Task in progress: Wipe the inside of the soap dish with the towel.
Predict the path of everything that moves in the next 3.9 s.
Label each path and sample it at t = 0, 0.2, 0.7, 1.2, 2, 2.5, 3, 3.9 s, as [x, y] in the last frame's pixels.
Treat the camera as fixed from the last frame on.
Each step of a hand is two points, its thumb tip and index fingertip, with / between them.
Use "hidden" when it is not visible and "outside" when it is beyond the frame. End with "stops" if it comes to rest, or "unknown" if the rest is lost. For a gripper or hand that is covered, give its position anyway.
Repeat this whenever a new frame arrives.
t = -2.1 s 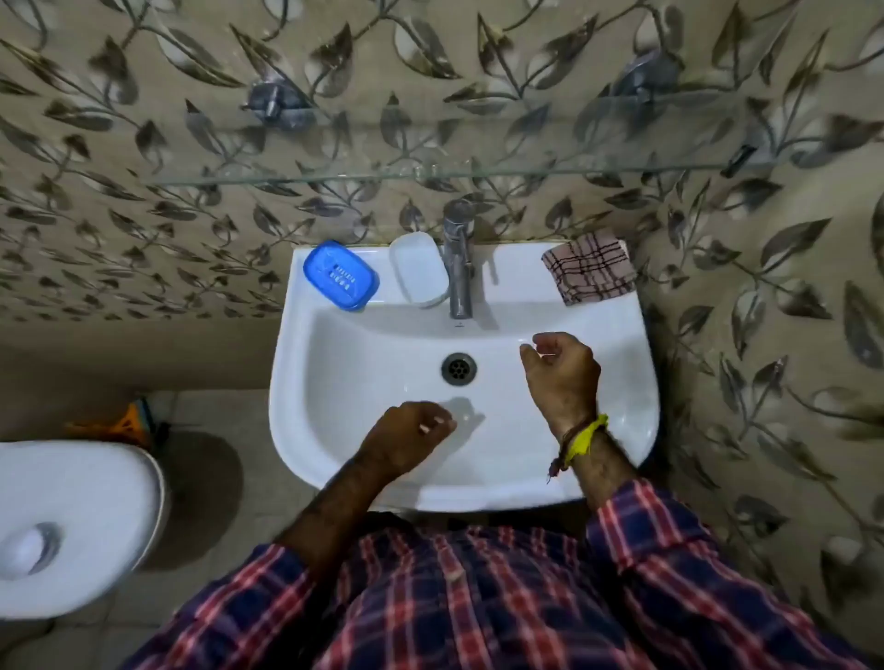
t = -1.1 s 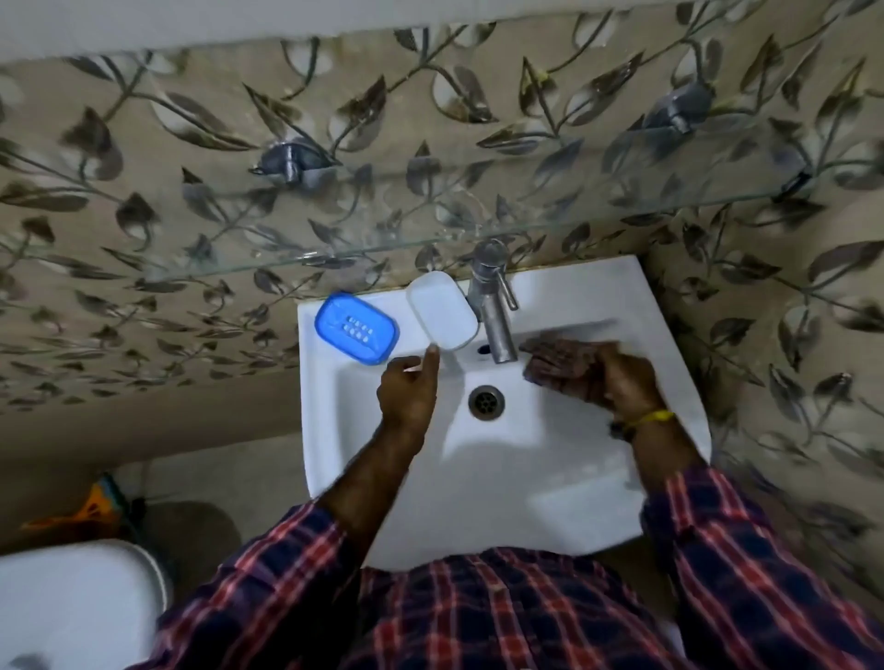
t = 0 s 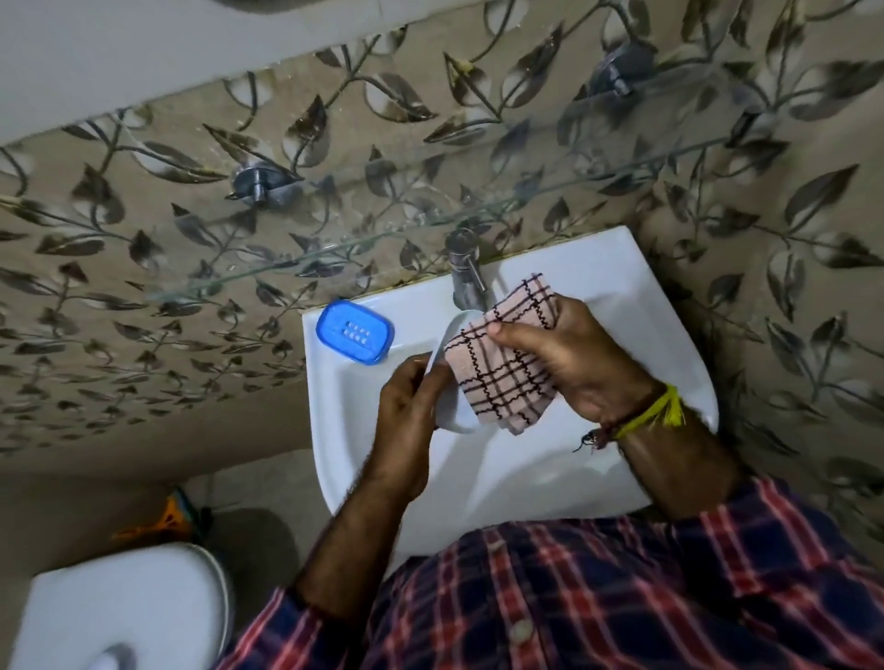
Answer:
pink checked towel: [503, 362] [508, 365] [563, 369] [505, 373] [510, 380] [511, 382] [508, 397] [505, 409]
white soap dish: [450, 376] [461, 408] [438, 354] [459, 346] [463, 331] [460, 350] [461, 349] [472, 336]
left hand: [448, 361]/[455, 355] [450, 366]/[488, 354] [425, 329]/[452, 320] [456, 315]/[480, 286] [450, 301]/[506, 304] [453, 314]/[498, 309] [446, 315]/[499, 315] [445, 307]/[505, 324]
right hand: [492, 331]/[491, 326] [497, 327]/[490, 330] [541, 343]/[538, 318] [476, 315]/[472, 305] [470, 331]/[455, 313] [476, 319]/[464, 301] [473, 347]/[455, 331] [464, 368]/[450, 359]

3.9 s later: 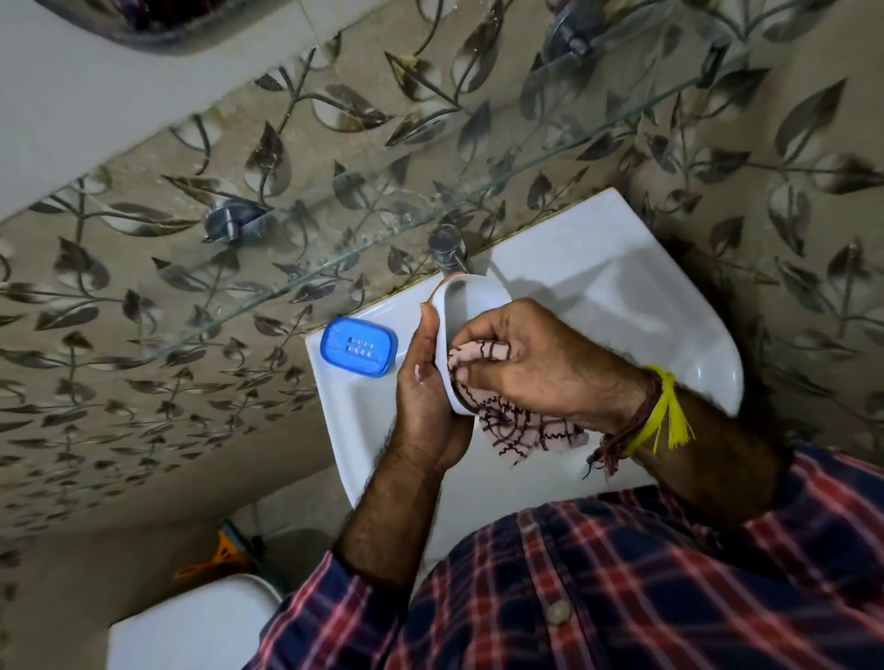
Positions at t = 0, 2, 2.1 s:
pink checked towel: [507, 410] [505, 396] [505, 383]
right hand: [463, 371]/[448, 365] [460, 361]/[440, 337] [460, 344]/[439, 323]

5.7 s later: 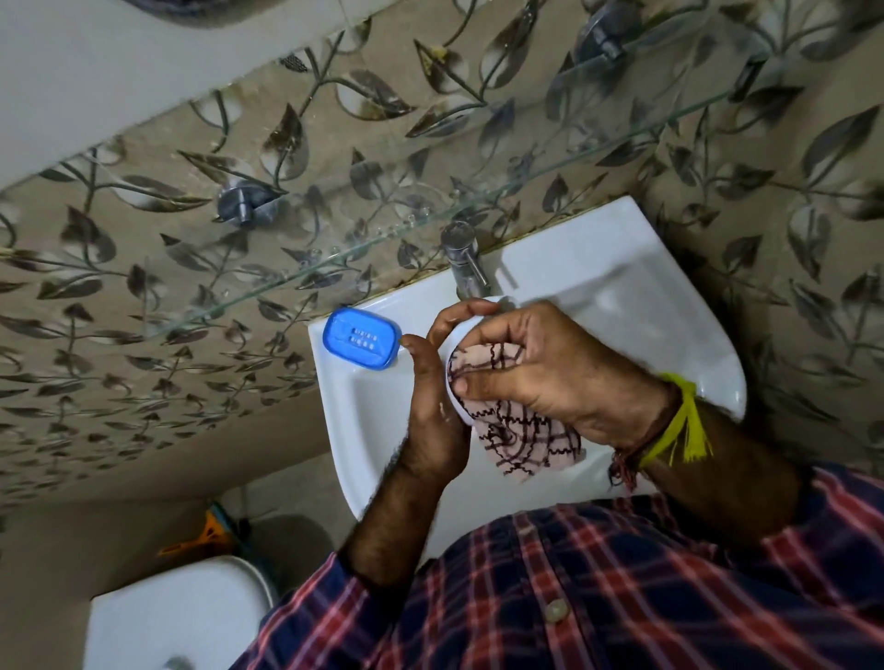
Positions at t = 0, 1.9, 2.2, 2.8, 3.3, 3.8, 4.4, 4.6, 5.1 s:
pink checked towel: [508, 414] [482, 390] [524, 377] [499, 394] [512, 361] [476, 353] [485, 376] [489, 386] [482, 380]
right hand: [453, 391]/[443, 366] [455, 425]/[455, 401] [461, 339]/[458, 323] [459, 362]/[438, 337] [467, 298]/[482, 284] [450, 343]/[438, 339] [461, 318]/[449, 315] [465, 344]/[452, 341] [449, 332]/[433, 324]

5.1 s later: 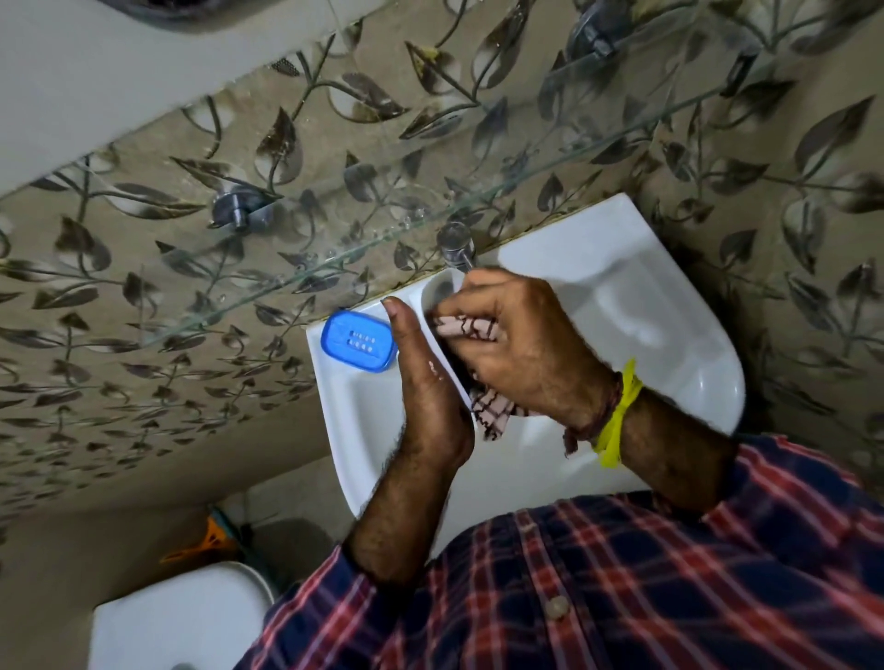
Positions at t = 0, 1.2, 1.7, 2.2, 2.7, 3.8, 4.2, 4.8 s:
pink checked towel: [481, 380] [477, 383] [470, 360] [506, 390] [474, 365] [501, 392] [480, 352] [477, 378]
white soap dish: [445, 336] [438, 334] [438, 333] [465, 303] [434, 308] [447, 314] stops
left hand: [399, 301]/[474, 287] [385, 304]/[468, 288] [380, 306]/[462, 289] [426, 261]/[480, 261] [381, 273]/[453, 268] [386, 280]/[460, 272] [392, 294]/[465, 280] [389, 290]/[465, 284]
right hand: [447, 333]/[431, 325] [455, 340]/[437, 338] [458, 347]/[446, 339] [469, 328]/[462, 314] [452, 366]/[451, 372] [474, 351]/[459, 334] [470, 347]/[466, 334] [464, 370]/[453, 357]

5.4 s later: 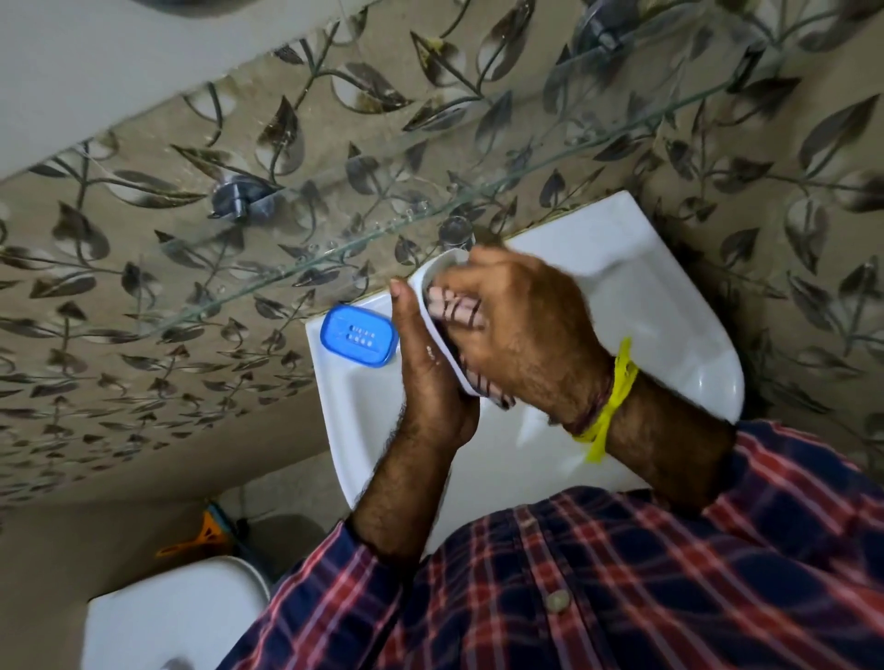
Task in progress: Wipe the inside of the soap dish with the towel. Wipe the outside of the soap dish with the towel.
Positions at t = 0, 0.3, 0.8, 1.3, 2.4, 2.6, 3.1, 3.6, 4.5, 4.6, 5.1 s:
pink checked towel: [460, 318] [460, 309] [463, 340] [517, 382] [487, 305] [470, 339] [473, 336] [486, 351] [459, 333] [468, 324] [478, 334]
white soap dish: [442, 318] [442, 326] [435, 327] [425, 323] [461, 312] [454, 305] [454, 320] [440, 350] [432, 351] [437, 350] [442, 349]
left hand: [397, 284]/[479, 270] [404, 287]/[485, 275] [388, 291]/[465, 286] [396, 280]/[405, 266] [461, 348]/[465, 337] [456, 354]/[461, 346] [446, 359]/[456, 352] [458, 359]/[458, 350] [457, 363]/[453, 339] stops
right hand: [437, 310]/[438, 298] [434, 300]/[444, 296] [446, 339]/[448, 327] [461, 351]/[459, 329] [471, 297]/[458, 278] [464, 333]/[444, 308] [464, 329]/[445, 304] [449, 327]/[451, 300] [435, 319]/[431, 306] [441, 319]/[436, 299] [446, 311]/[441, 288]

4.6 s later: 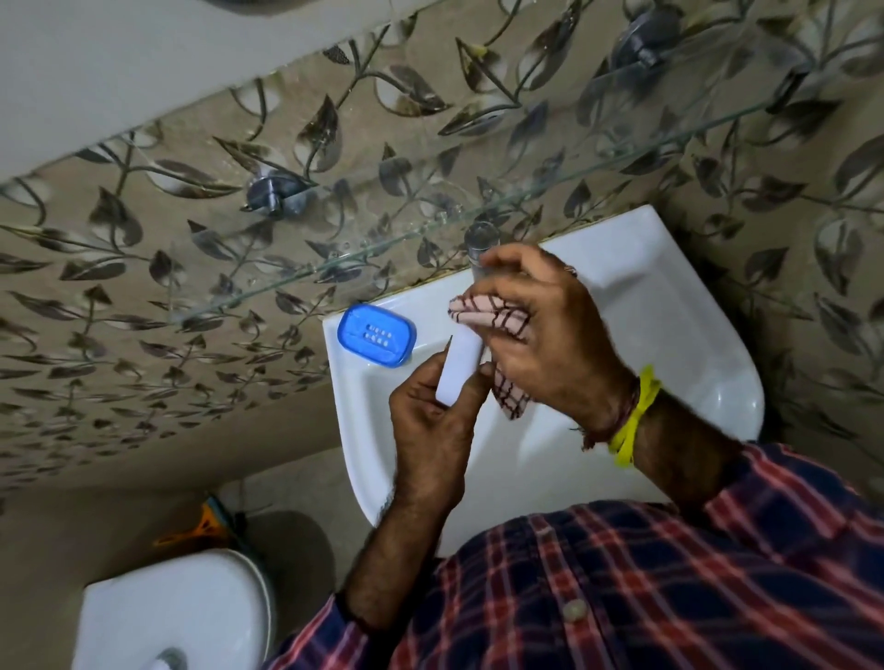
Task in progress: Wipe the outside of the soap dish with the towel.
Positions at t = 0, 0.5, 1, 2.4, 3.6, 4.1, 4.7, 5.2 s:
pink checked towel: [497, 327] [507, 338] [523, 358] [509, 335] [529, 357] [505, 352] [511, 345] [497, 354]
white soap dish: [463, 352] [468, 352] [469, 354] [461, 350] [464, 344] [455, 358] [449, 363] [438, 365]
left hand: [486, 365]/[480, 342] [488, 367]/[482, 342] [499, 361]/[487, 345] [488, 362]/[458, 373] [503, 355]/[473, 344] [494, 358]/[467, 363] [488, 366]/[460, 367] [479, 367]/[448, 367]
right hand: [471, 321]/[467, 302] [476, 314]/[472, 291] [495, 321]/[496, 300] [472, 308]/[473, 295] [490, 310]/[498, 305] [472, 327]/[469, 314] [476, 324]/[470, 311] [463, 329]/[459, 317]

